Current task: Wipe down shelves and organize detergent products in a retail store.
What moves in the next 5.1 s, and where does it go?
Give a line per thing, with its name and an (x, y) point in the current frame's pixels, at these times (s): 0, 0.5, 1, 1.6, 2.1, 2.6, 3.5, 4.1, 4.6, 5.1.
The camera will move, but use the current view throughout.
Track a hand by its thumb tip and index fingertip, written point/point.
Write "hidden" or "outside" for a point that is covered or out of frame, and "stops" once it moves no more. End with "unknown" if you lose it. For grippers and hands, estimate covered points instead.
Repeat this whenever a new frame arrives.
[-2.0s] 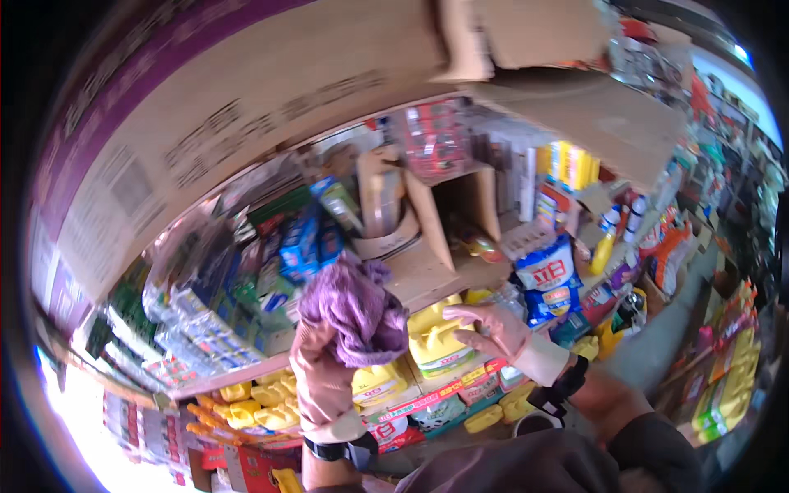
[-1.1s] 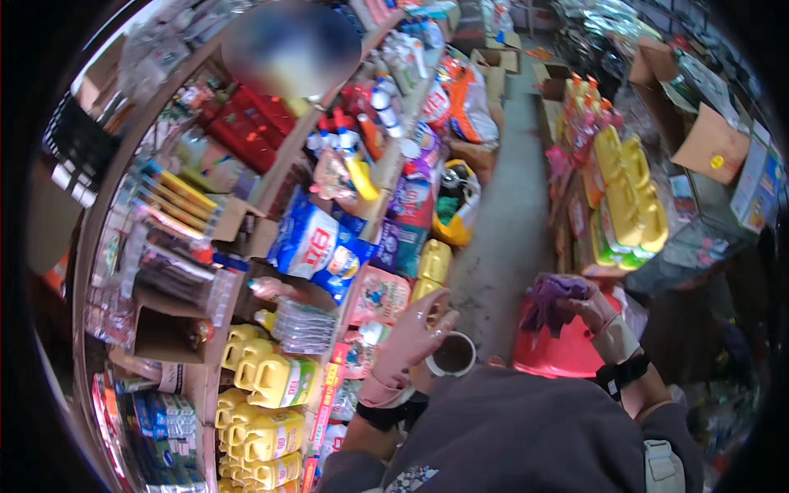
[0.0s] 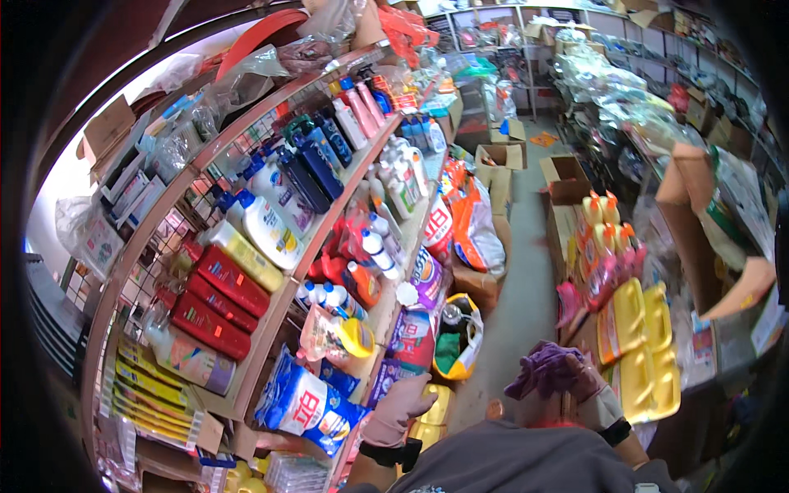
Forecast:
purple cleaning cloth: (546, 369) (512, 260) (476, 210) (466, 240) (455, 245) (464, 213) (458, 257) (435, 282) (447, 311) (458, 312)
left hand: (436, 395)/(429, 376) (436, 324)/(429, 311) (439, 280)/(425, 278) (419, 311)/(406, 309) (422, 336)/(406, 338) (447, 283)/(432, 289) (365, 334)/(370, 346) (557, 414)/(564, 411) (579, 469)/(590, 466) (564, 479)/(587, 478)
right hand: (574, 355)/(545, 351) (528, 244)/(513, 249) (485, 196)/(477, 204) (467, 230)/(459, 236) (455, 237)/(443, 242) (462, 205)/(453, 211) (456, 250)/(454, 262) (433, 278)/(434, 287) (439, 310)/(439, 316) (451, 313)/(451, 316)

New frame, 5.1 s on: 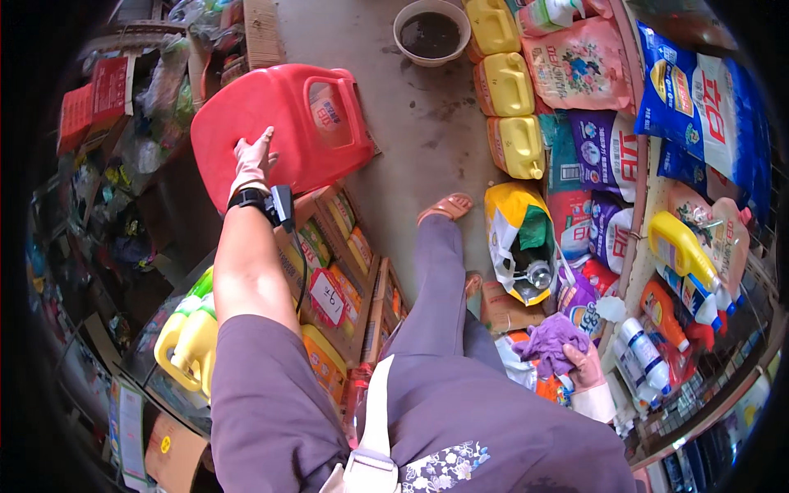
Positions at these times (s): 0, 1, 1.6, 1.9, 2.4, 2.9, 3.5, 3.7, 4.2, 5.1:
purple cleaning cloth: (554, 343) (574, 378) (567, 390) (569, 388) (579, 380) (594, 361) (589, 301) (576, 325) (583, 329) (626, 279)
red plastic stool: (279, 136) (405, 166) (415, 242) (392, 240) (424, 257) (431, 242) (501, 253) stops
small yellow detergent bottle: (679, 248) (679, 248) (679, 248) (679, 248) (679, 248) (679, 248) (679, 248) (685, 248) (674, 222) (676, 206)
left hand: (268, 126)/(242, 139) (442, 205)/(410, 172) (444, 262)/(408, 241) (411, 252)/(377, 242) (456, 290)/(430, 276) (438, 272)/(420, 267) (660, 218)/(677, 188) (681, 269)/(703, 231) (687, 230)/(698, 208) (687, 215)/(694, 179)
right hand: (565, 346)/(559, 328) (582, 387)/(584, 367) (574, 398)/(580, 381) (575, 398)/(577, 381) (588, 387)/(589, 373) (603, 368)/(611, 353) (592, 311)/(600, 293) (576, 332)/(590, 318) (583, 330)/(594, 320) (618, 271)/(628, 260)

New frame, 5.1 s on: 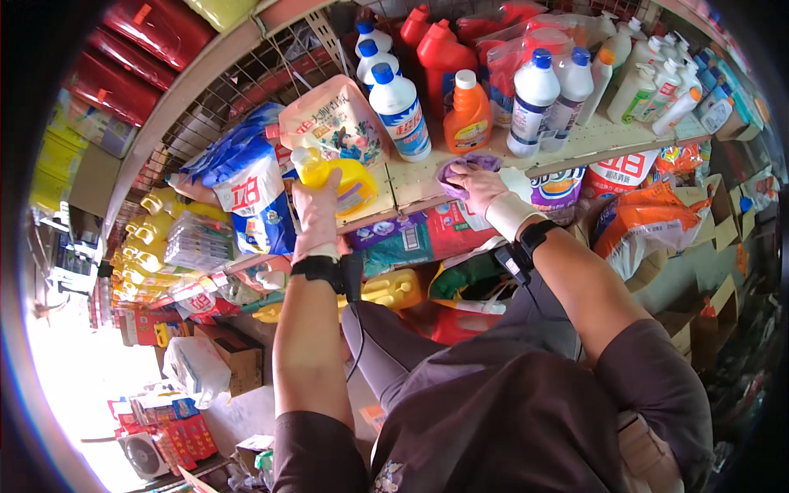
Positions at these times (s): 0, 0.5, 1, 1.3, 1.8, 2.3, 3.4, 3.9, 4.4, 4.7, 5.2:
purple cleaning cloth: (466, 173) (460, 167) (461, 167) (457, 168) (456, 172) (433, 161) (446, 169) (446, 169) (446, 169) (446, 169) hidden
yellow and white tote bag: (473, 283) (473, 283) (473, 283) (473, 283) (473, 283) (473, 283) (498, 272) (497, 275) (496, 273) (518, 259) (643, 268)
left hand: (335, 175)/(307, 179) (346, 238)/(310, 233) (383, 226)/(353, 209) (397, 196)/(367, 178) (392, 125)/(335, 107) (406, 203)/(395, 197) (463, 267)/(454, 255) (472, 258)/(464, 229) (480, 262)/(476, 262) (493, 252)/(489, 253) (576, 192)/(574, 193)
right hand: (459, 189)/(445, 179) (453, 182)/(442, 172) (456, 189)/(442, 178) (446, 195)/(438, 181) (446, 196)/(440, 191) (437, 165)/(425, 161) (488, 311)/(489, 294) (478, 279)/(477, 290) (476, 275)/(470, 284) (503, 282)/(495, 295) (648, 320)/(618, 267)

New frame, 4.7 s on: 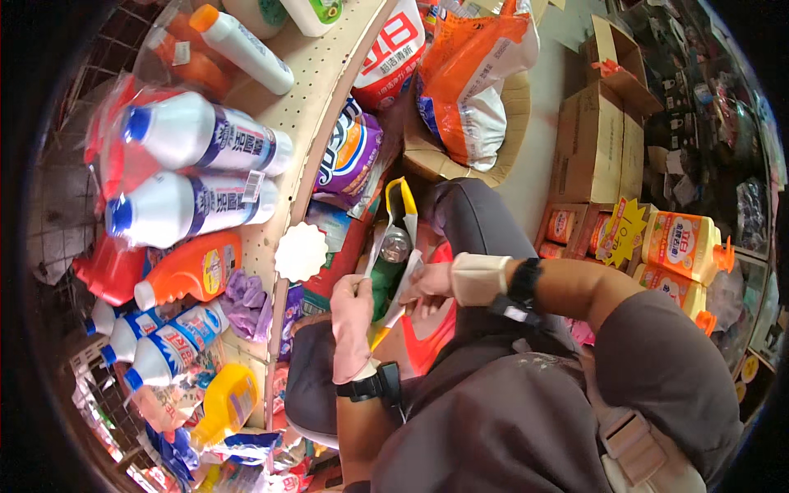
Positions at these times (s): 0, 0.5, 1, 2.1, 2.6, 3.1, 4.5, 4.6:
yellow and white tote bag: (392, 265) (509, 335) hidden (685, 182) (680, 179) (700, 162) (652, 184) (642, 173)
left hand: (369, 277)/(367, 278) (321, 307)/(323, 300) unknown
right hand: (402, 298)/(409, 309) (563, 392)/(468, 341) unknown

